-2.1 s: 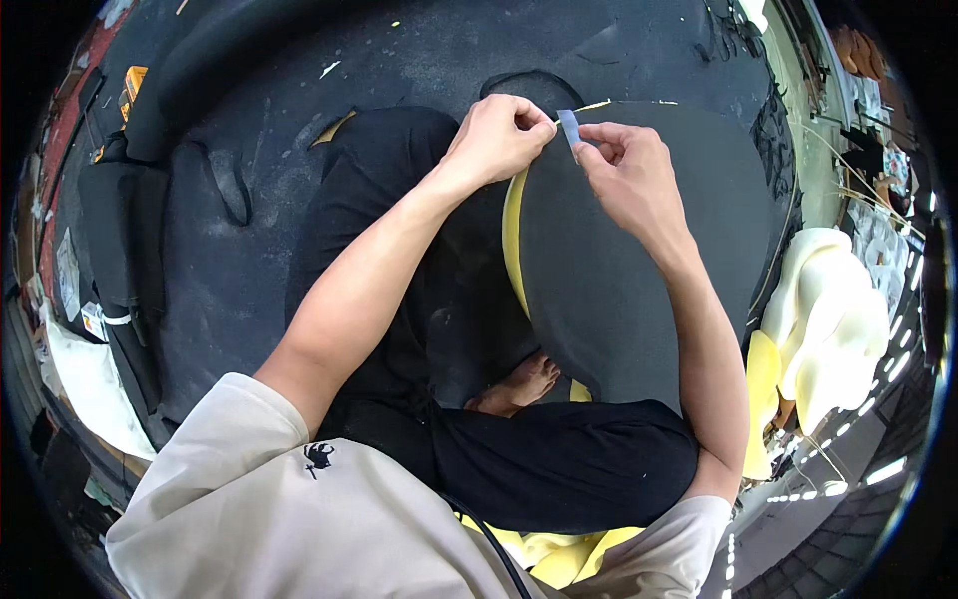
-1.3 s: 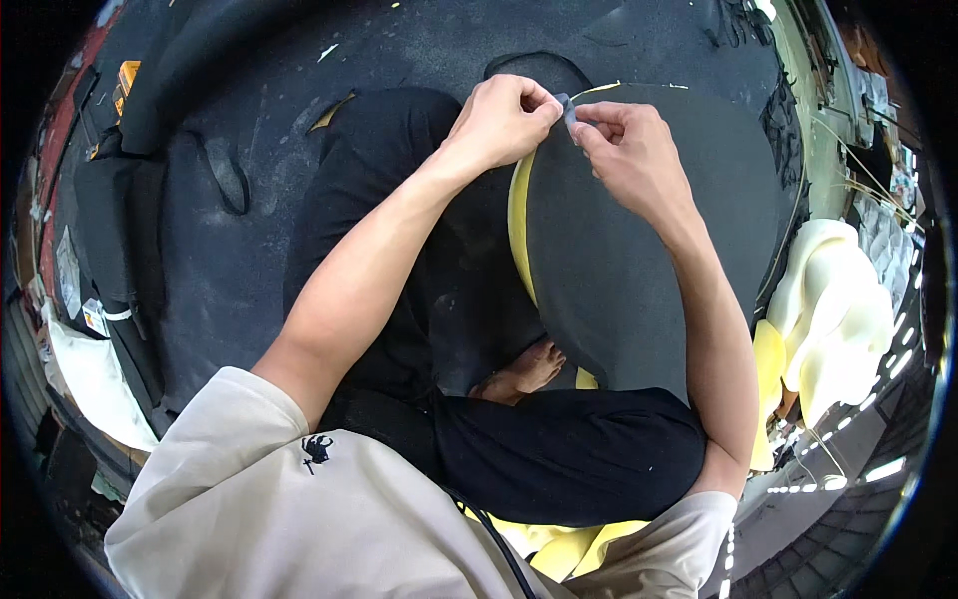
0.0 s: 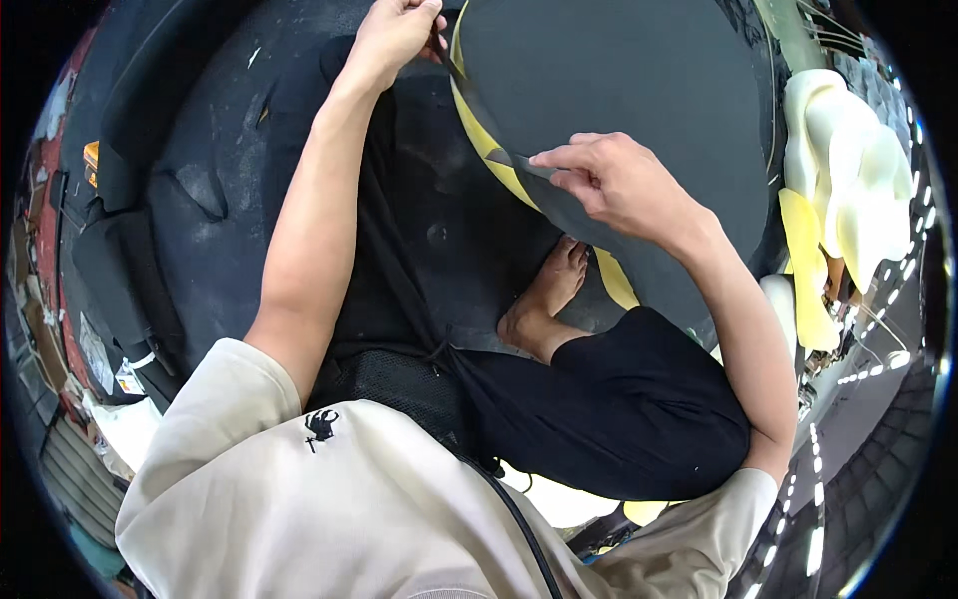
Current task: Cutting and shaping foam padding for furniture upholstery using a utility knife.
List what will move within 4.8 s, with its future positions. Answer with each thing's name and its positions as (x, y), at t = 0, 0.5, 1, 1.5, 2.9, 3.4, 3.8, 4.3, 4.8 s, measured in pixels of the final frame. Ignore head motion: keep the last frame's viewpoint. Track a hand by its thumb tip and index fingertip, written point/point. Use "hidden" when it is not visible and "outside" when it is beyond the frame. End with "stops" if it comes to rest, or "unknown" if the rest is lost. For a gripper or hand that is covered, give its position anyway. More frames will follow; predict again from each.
black-covered yellow foam pad: (621, 105) (609, 130) (609, 130) (609, 130) (682, 101) (647, 102) (659, 104) stops
snap-off utility knife blade: (518, 160) (561, 219) (612, 247) (645, 304) (855, 281) (860, 254) (782, 185) (633, 139) (572, 103)
black fabric strip: (473, 102) (535, 175) (573, 208) (589, 222) (807, 219) (807, 219) (720, 114) (678, 73) (634, 30)
left hand: (431, 2)/(437, 10) (438, 9)/(439, 17) (435, 14)/(435, 19) (430, 34)/(424, 44) (631, 119)/(607, 116) (544, 46)/(511, 24) (539, 67)/(530, 58) (506, 53)/(508, 42) (477, 68)/(490, 83)
right hand: (567, 177)/(542, 164) (608, 227)/(586, 214) (652, 266)/(631, 245) (685, 316)/(667, 302) (849, 288)/(863, 268) (842, 286)/(862, 266) (781, 239)/(797, 209) (654, 185)/(654, 152) (594, 138)/(590, 112)

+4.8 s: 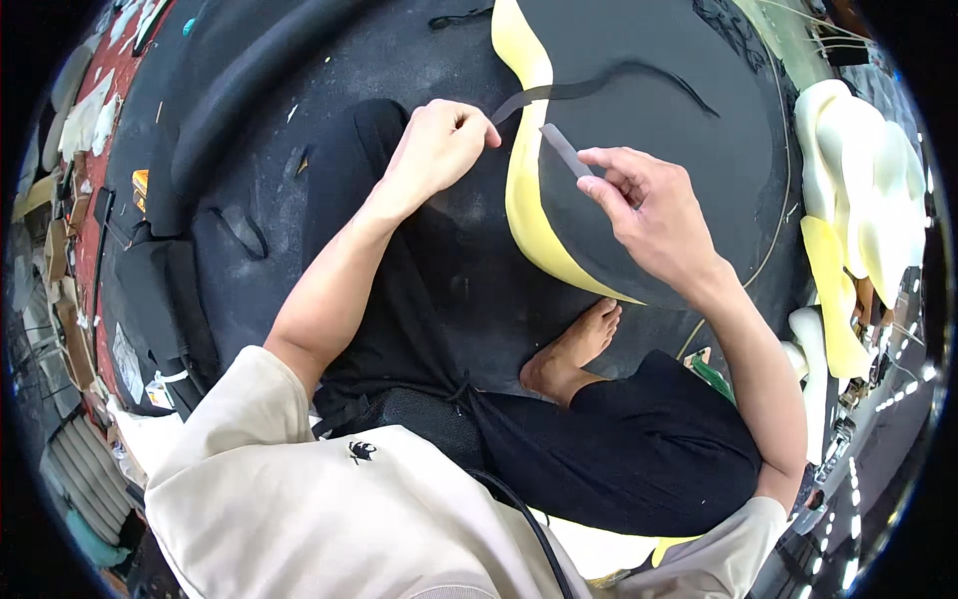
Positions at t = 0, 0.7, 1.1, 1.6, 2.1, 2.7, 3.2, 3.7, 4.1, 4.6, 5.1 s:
snap-off utility knife blade: (569, 154) (561, 159) (552, 148) (554, 157) (549, 173) (564, 220) (607, 270) (654, 295) (669, 301) (781, 236) (789, 210)
black fabric strip: (606, 78) (568, 83) (568, 82) (559, 85) (554, 87) (538, 184) (570, 222) (597, 226) (604, 226) (601, 203) (601, 203)
left hand: (488, 128)/(501, 141) (539, 162)/(530, 166) (537, 165)/(529, 168) (537, 161)/(525, 166) (529, 159)/(520, 165) (515, 151)/(509, 157) (497, 139)/(494, 148) (489, 127)/(487, 140) (486, 124)/(484, 139) (516, 110)/(504, 117) (554, 144)/(514, 78)
right hand: (591, 185)/(587, 161) (584, 186)/(578, 161) (571, 173)/(567, 153) (576, 184)/(568, 161) (568, 189)/(561, 169) (611, 251)/(592, 231) (656, 286)/(635, 268) (694, 303)/(677, 292) (704, 309)/(698, 307) (798, 261)/(799, 258) (803, 238)/(803, 238)

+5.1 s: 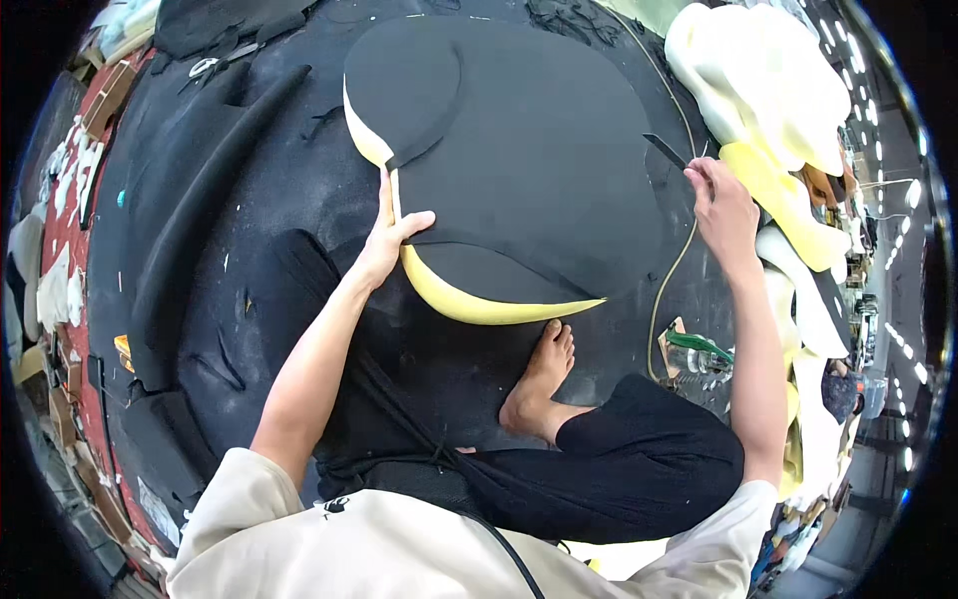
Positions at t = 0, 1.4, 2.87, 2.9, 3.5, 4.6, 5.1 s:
black-covered yellow foam pad: (501, 162) (517, 162) (553, 225) (551, 225) (530, 226) (523, 243) (523, 243)
snap-off utility knife blade: (669, 154) (708, 135) (745, 116) (735, 112) (613, 143) (433, 218) (431, 218)
black fabric strip: (486, 249) (486, 249) (486, 249) (486, 249) (460, 156) (449, 154) (459, 178)
left hand: (431, 213)/(387, 169) (342, 153)/(377, 160) (380, 153)/(379, 134) (402, 184)/(395, 145) (409, 209)/(400, 185) (405, 216)/(405, 218) (412, 228)/(395, 233)
right hand: (694, 171)/(696, 170) (731, 167)/(731, 162) (750, 158)/(746, 143) (744, 160)/(740, 146) (637, 189)/(635, 180) (460, 228)/(462, 221) (451, 228)/(449, 210)

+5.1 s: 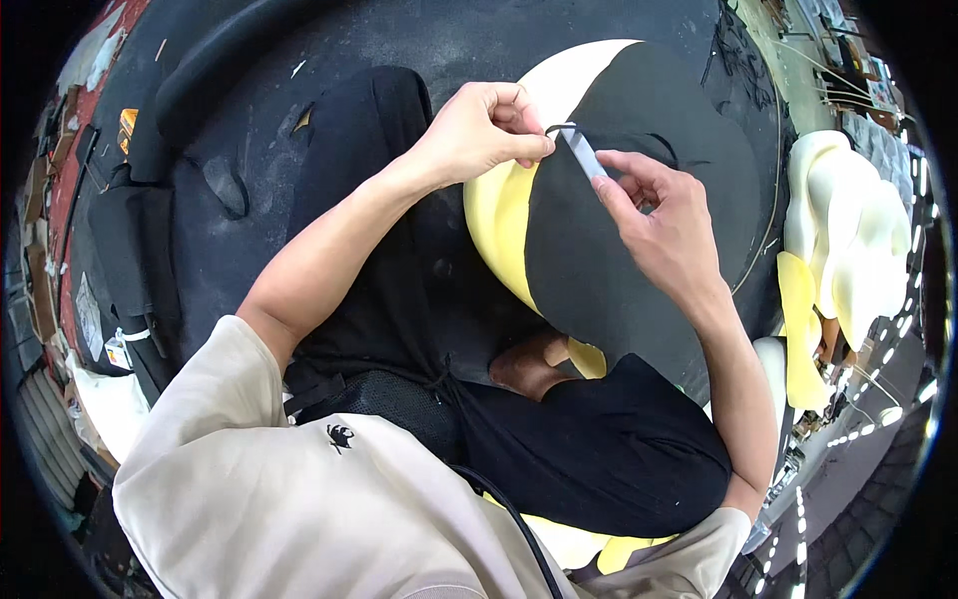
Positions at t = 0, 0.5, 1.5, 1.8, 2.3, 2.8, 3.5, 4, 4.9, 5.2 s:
snap-off utility knife blade: (585, 156) (574, 147) (567, 142) (562, 158) (538, 205) (536, 253) (540, 307) (582, 340) (818, 268) (811, 249)
black fabric strip: (621, 135) (633, 120) (557, 129) (581, 125) (544, 163) (526, 188) (507, 194) (547, 125) outside outside
left hand: (547, 148)/(528, 141) (545, 147)/(502, 132) (544, 143)/(497, 134) (546, 142)/(496, 134) (546, 128)/(497, 115) (539, 115)/(497, 101) (504, 98)/(497, 92) (484, 57)/(482, 70) (507, 346)/(485, 289) (558, 305)/(546, 289)
right hand: (604, 180)/(603, 159) (586, 173)/(587, 149) (582, 164)/(579, 141) (575, 174)/(570, 152) (566, 230)/(555, 208) (570, 279)/(553, 256) (584, 319)/(567, 306) (623, 348)/(607, 345) (812, 297)/(818, 274) (808, 293)/(807, 265)

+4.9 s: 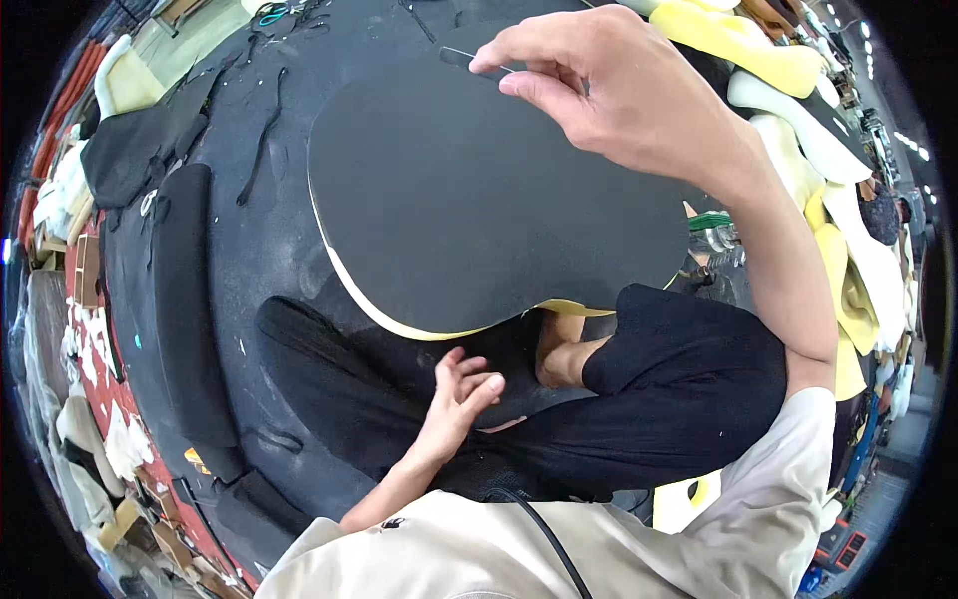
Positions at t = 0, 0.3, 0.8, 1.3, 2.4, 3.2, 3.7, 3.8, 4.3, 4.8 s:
black-covered yellow foam pad: (486, 202) (489, 195) (396, 171) (404, 175) (451, 207) stops
snap-off utility knife blade: (473, 60) (447, 68) (492, 28) (528, 18) (519, 95) (488, 197) (487, 196) (486, 195) (481, 198) (504, 195)
left hand: (491, 374)/(458, 348) (496, 309)/(494, 302) (271, 204)/(274, 203) (306, 217)/(295, 213) (510, 304)/(503, 227) unknown
right hand: (513, 75)/(491, 56) (509, 79)/(481, 69) (541, 49)/(509, 18) (582, 45)/(555, 12) (563, 116)/(544, 95) (536, 197)/(518, 183) (531, 194)/(514, 181) (530, 196)/(513, 182) (523, 199)/(505, 187) (546, 194)/(536, 188)

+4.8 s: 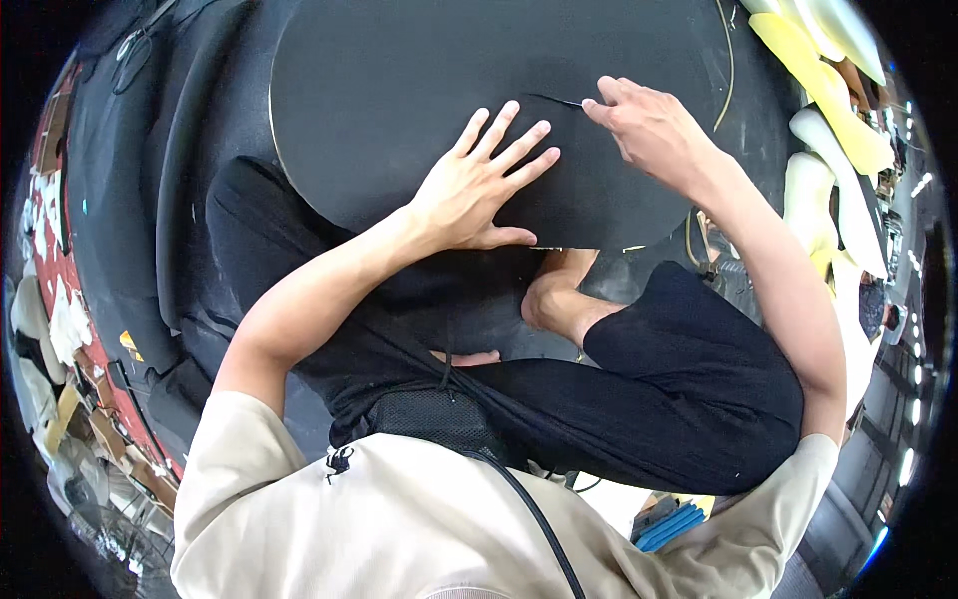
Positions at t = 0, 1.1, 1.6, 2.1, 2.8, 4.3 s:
snap-off utility knife blade: (563, 102) (604, 162) (589, 88) (577, 99) (556, 92) (519, 90)
right hand: (614, 122)/(604, 109) (613, 155)/(606, 145) (615, 91)/(605, 93) (591, 100)/(581, 90) (579, 88)/(574, 82) (541, 89)/(532, 82)

